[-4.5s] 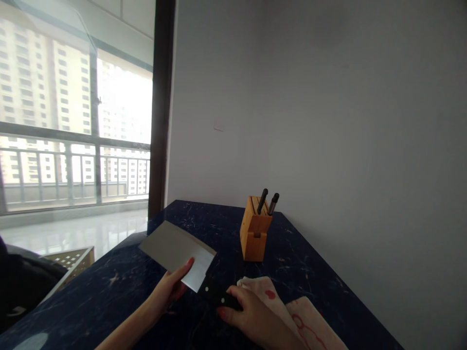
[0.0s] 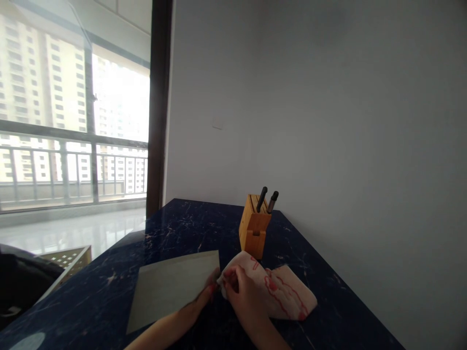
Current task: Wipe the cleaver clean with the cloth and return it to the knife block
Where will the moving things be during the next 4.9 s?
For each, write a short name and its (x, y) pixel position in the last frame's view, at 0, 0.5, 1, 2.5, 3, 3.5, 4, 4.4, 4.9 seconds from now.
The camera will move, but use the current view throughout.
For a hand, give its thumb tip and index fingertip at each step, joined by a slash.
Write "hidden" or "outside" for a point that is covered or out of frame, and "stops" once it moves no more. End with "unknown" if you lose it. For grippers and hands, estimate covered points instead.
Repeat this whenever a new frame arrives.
pink cloth with red pattern: (271, 289) (272, 288) (282, 287) (276, 290) stops
left hand: (214, 284)/(220, 274) (209, 282)/(210, 295) (207, 282)/(210, 301) (210, 287)/(216, 292) (211, 285)/(215, 296) (211, 289)/(217, 273) (215, 289)/(220, 271) (213, 286)/(220, 283) (211, 285)/(214, 292)
right hand: (228, 283)/(224, 278) (235, 285)/(227, 276) (252, 275)/(244, 269) (234, 279)/(228, 278) (228, 285)/(223, 287) (228, 286)/(227, 284) (228, 280)/(228, 280) (229, 287)/(230, 279) (232, 286)/(229, 282)

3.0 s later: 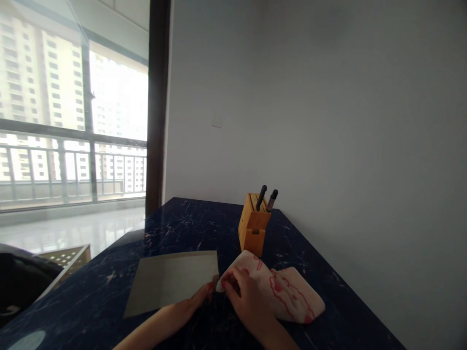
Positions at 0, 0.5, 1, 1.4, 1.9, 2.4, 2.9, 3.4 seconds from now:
left hand: (210, 284)/(214, 294) (210, 288)/(217, 272) (214, 287)/(219, 270) (213, 284)/(219, 281) (210, 283)/(214, 290) (210, 284)/(213, 299) (212, 284)/(218, 283) (209, 283)/(212, 302)
right hand: (228, 283)/(223, 285) (227, 284)/(227, 282) stops

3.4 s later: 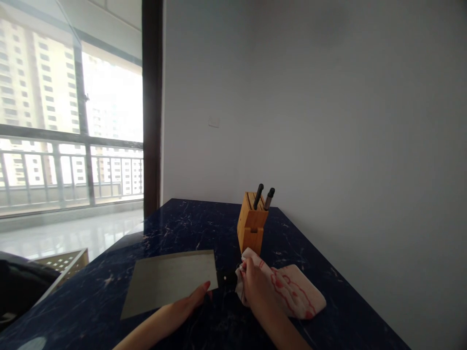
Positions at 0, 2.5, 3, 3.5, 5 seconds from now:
steel cleaver with black handle: (184, 277) (185, 282) (186, 282) (180, 270) (194, 259)
pink cloth with red pattern: (282, 286) (285, 284) (292, 282) stops
left hand: (207, 283)/(211, 302) (207, 286)/(211, 297) (206, 286)/(208, 297) (204, 268)/(208, 294) (195, 262)/(197, 260)
right hand: (243, 269)/(241, 266) (249, 267)/(244, 264) (252, 263)/(247, 261) (224, 280)/(224, 273) (248, 258)/(242, 256)

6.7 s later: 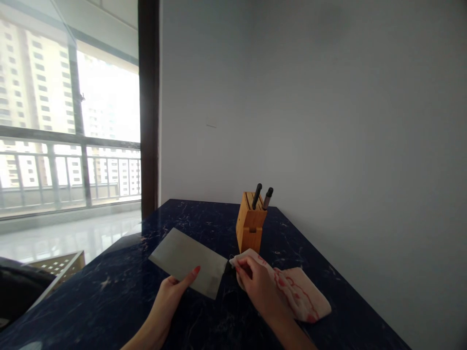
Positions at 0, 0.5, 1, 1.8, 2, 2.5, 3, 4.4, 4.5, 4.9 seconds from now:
right hand: (240, 266)/(236, 268) (233, 269)/(227, 269) (237, 280)/(230, 271) (234, 275)/(231, 271) (235, 268)/(234, 270) (235, 269)/(233, 267) (238, 264)/(238, 265) (237, 267)/(234, 265) (235, 271)/(232, 267) (235, 266)/(233, 263)

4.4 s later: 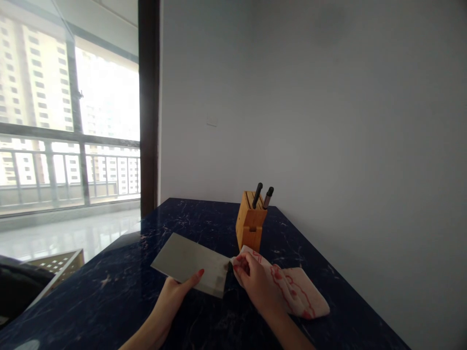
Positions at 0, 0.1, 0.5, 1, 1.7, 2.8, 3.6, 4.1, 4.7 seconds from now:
right hand: (238, 265)/(235, 264) (235, 270)/(233, 266) (236, 264)/(234, 262) (240, 264)/(237, 263) (238, 264)/(235, 262) (235, 271)/(231, 267) (235, 268)/(233, 266) (243, 256)/(242, 260) (240, 270)/(235, 267)

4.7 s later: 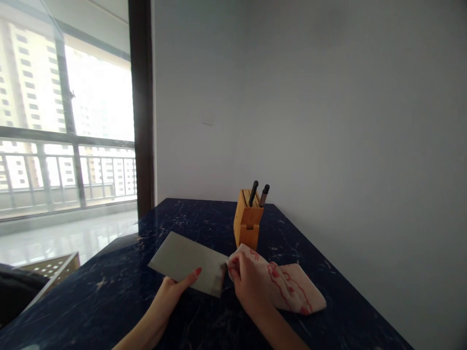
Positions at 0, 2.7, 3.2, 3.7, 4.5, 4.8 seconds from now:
steel cleaver with black handle: (196, 266) (220, 195) (265, 157) (260, 162) (257, 170) (248, 175)
left hand: (200, 269)/(200, 263) (192, 266)/(202, 256) stops
right hand: (236, 268)/(232, 265) (269, 172)/(263, 174) (295, 103)/(293, 110) (275, 113)/(275, 122) (269, 121)/(270, 128) (252, 134)/(257, 141)

